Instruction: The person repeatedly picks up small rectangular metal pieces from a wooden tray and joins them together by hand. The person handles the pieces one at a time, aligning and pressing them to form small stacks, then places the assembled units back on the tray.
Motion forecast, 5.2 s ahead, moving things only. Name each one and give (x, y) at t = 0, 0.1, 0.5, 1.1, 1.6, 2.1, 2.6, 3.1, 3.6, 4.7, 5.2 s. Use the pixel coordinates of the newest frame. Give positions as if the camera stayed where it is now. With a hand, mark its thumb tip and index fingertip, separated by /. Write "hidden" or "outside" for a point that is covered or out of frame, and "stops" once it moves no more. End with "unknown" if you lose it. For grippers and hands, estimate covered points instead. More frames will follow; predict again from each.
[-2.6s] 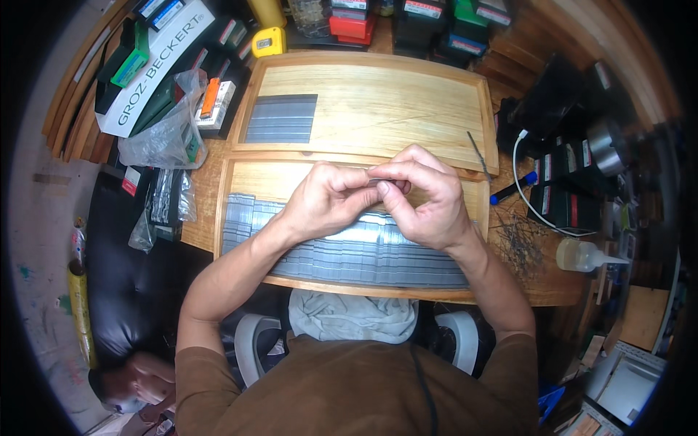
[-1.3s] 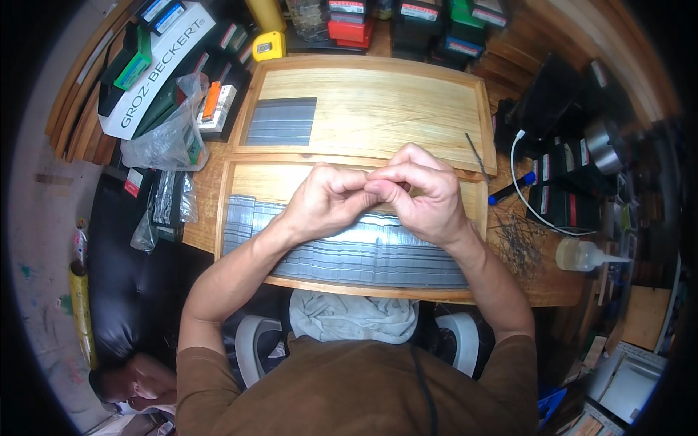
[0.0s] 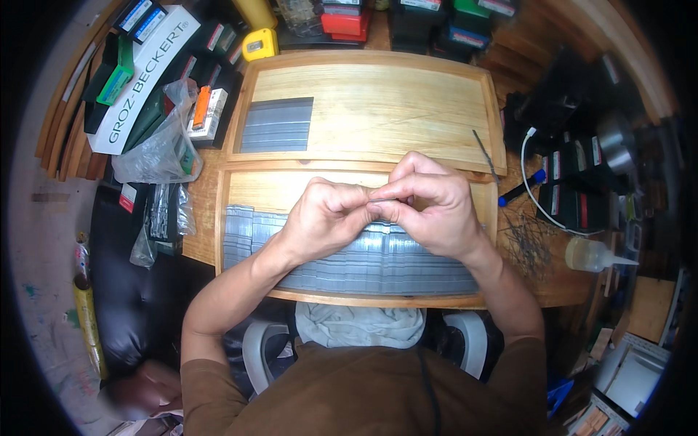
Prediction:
left hand: (382, 206)/(386, 207) (380, 208)/(383, 210) (383, 204)/(391, 199) (385, 206)/(395, 197) (383, 206)/(390, 198) (381, 207)/(389, 201) (383, 205)/(393, 194) (382, 204)/(391, 198) (381, 207)/(389, 200) (377, 210)/(385, 198) (382, 210)/(392, 195)
right hand: (377, 206)/(372, 197) (374, 208)/(371, 197) (378, 203)/(379, 188) (388, 202)/(391, 192) (383, 201)/(377, 189) (381, 204)/(376, 194) (377, 200)/(372, 190) (374, 204)/(372, 192) (380, 206)/(374, 194) (375, 209)/(373, 200) (377, 209)/(375, 193)

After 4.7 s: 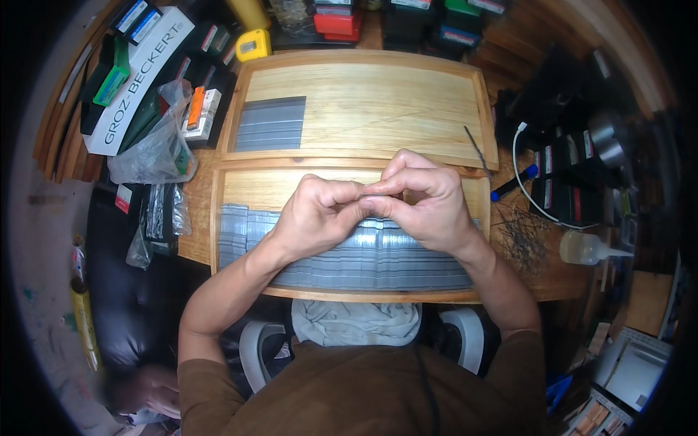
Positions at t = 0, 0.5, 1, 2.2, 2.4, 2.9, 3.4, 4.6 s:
small stack of thin gray metal needles: (370, 196) (371, 197) (367, 198) (366, 193) (366, 186) (359, 181) (366, 190) (371, 184)
right hand: (368, 204)/(366, 195) (370, 204)/(367, 189) (377, 202)/(381, 193) (380, 193)/(383, 187) (395, 184)/(396, 180) (473, 194)/(471, 188) (371, 191)/(368, 181) (366, 194)/(364, 184)

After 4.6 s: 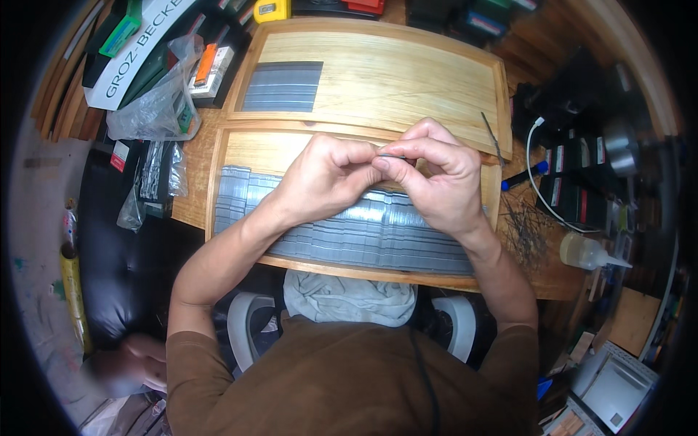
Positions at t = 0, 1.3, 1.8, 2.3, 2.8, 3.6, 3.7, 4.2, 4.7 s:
left hand: (390, 174)/(399, 160) (387, 170)/(395, 169) (389, 170)/(391, 170) (385, 160)/(394, 146) (387, 171)/(395, 153) (382, 169)/(394, 163) stops
right hand: (379, 164)/(379, 154) (377, 166)/(379, 156) (382, 161)/(379, 152) (404, 146)/(402, 138) (487, 187)/(484, 180) (378, 165)/(375, 152) (378, 166)/(376, 151) (380, 164)/(380, 150) (375, 168)/(372, 155)

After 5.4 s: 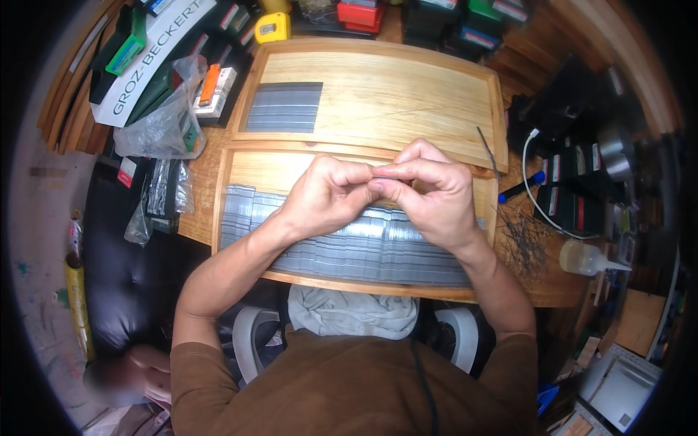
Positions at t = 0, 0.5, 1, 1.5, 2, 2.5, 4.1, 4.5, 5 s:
small stack of thin gray metal needles: (380, 178) (380, 174) (372, 183) (376, 345) (374, 311) (351, 318) stops
left hand: (386, 189)/(397, 180) (383, 190)/(392, 179) (384, 197)/(391, 192) (386, 340)/(391, 341) (382, 311)/(383, 315) (354, 322)/(360, 312) stops
right hand: (375, 185)/(373, 171) (373, 183)/(374, 173) (374, 190)/(375, 179) (384, 334)/(377, 319) (379, 303)/(373, 298) (350, 323)/(350, 316) (344, 326)/(342, 318) (346, 327)/(346, 317) (350, 323)/(352, 316)

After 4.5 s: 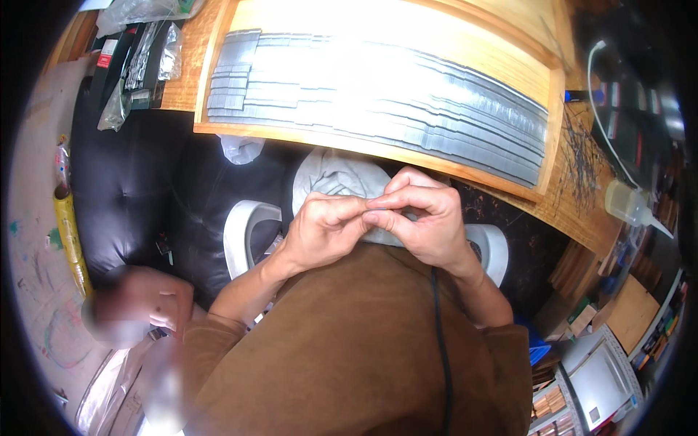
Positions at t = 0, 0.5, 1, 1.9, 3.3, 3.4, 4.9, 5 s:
small stack of thin gray metal needles: (371, 210) (370, 210) (370, 210) (385, 209) (411, 209) (416, 209) (431, 221) (434, 215)
left hand: (374, 219)/(381, 207) (374, 219)/(382, 203) (374, 219)/(382, 203) (375, 214)/(384, 201) (424, 212)/(426, 208) (430, 212)/(429, 210) (447, 207)/(443, 210) (443, 218)/(440, 214)
right hand: (368, 220)/(370, 205) (375, 215)/(379, 204) (376, 213)/(382, 206) (398, 212)/(404, 207) (404, 257)/(405, 248) (405, 258)/(407, 249) (411, 258)/(411, 253) (413, 254)/(413, 248)

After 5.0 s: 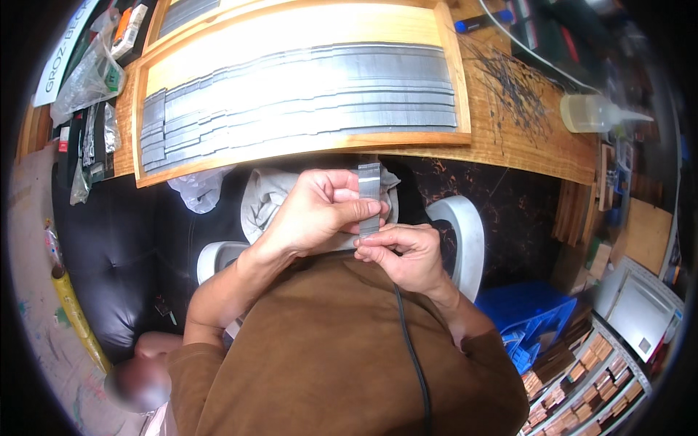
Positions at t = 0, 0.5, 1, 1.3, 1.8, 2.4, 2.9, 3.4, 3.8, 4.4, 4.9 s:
small stack of thin gray metal needles: (369, 201) (363, 196) (355, 209) (354, 216) (354, 222) (346, 222) (337, 208) (333, 199) (330, 211) (331, 201) (325, 215)
left hand: (375, 200)/(373, 197) (372, 193)/(376, 190) (366, 208)/(370, 211) (366, 221)/(373, 221) (364, 222)/(372, 225) (355, 220)/(362, 224) (348, 203)/(356, 203) (346, 192)/(350, 199) (343, 205)/(351, 209) (342, 188)/(350, 192) (337, 218)/(344, 214)
right hand: (363, 247)/(361, 241) (359, 244)/(355, 237) (378, 203)/(373, 201) (360, 184)/(349, 192) (351, 199)/(349, 197) (343, 189)/(345, 197) (348, 182)/(332, 178) (343, 172)/(333, 179) (338, 185)/(328, 187) (339, 171)/(329, 174) (322, 200)/(317, 197)

